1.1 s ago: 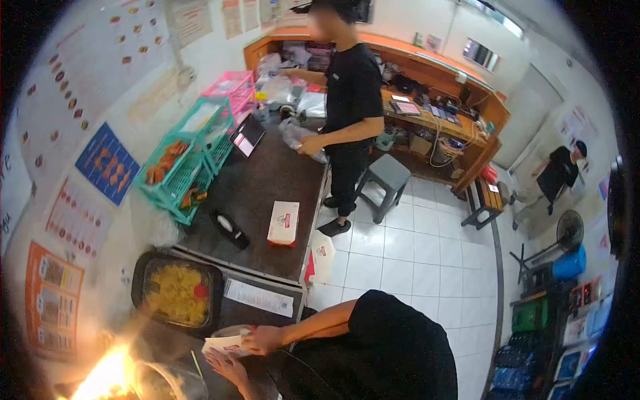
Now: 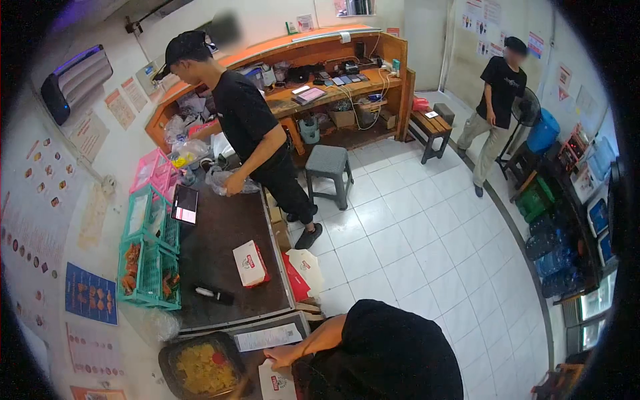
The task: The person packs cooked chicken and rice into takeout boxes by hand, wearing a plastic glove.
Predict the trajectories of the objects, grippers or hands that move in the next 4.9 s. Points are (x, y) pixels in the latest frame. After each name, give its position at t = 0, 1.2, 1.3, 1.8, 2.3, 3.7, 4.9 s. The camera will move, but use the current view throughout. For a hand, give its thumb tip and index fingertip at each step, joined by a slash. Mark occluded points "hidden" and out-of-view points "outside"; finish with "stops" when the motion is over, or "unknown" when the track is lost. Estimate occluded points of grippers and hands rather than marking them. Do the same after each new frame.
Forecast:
red and white closed takeout box: (277, 381) (269, 385) (269, 386) (269, 384) (272, 385) (271, 397) (269, 388)
left hand: (282, 372)/(277, 376) (294, 385)/(270, 390) (295, 384)/(269, 391) (296, 382)/(264, 390) (294, 388)/(269, 386) (284, 380)/(275, 394) (286, 380)/(265, 395)
right hand: (275, 371)/(270, 361) (281, 380)/(269, 378) (280, 380)/(265, 378) (269, 375)/(263, 375) (274, 372)/(272, 371) (224, 296)/(230, 296) (281, 376)/(285, 368)

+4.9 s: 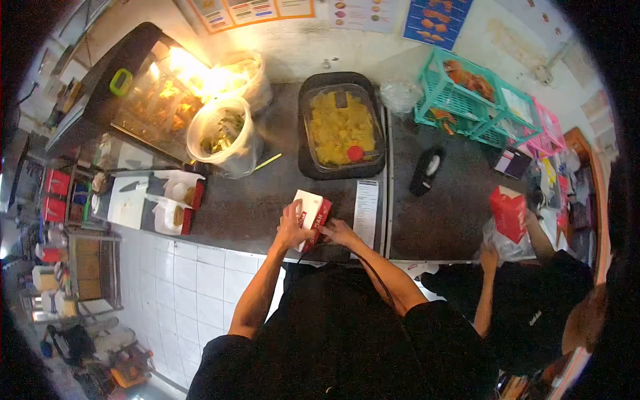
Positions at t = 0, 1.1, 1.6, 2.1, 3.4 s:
red and white closed takeout box: (310, 218) (418, 233) (419, 235) (396, 235) (396, 235)
open takeout box with rice and chicken: (172, 217) (172, 217) (197, 223) (242, 217) (232, 207)
left hand: (313, 233)/(300, 200) (195, 220)/(190, 220) (217, 225)/(216, 224) (215, 220)/(220, 226) (230, 222)/(210, 200)
right hand: (317, 225)/(324, 228) (429, 235)/(428, 232) (413, 250)/(419, 245) (273, 215)/(277, 215) (287, 222)/(282, 218)

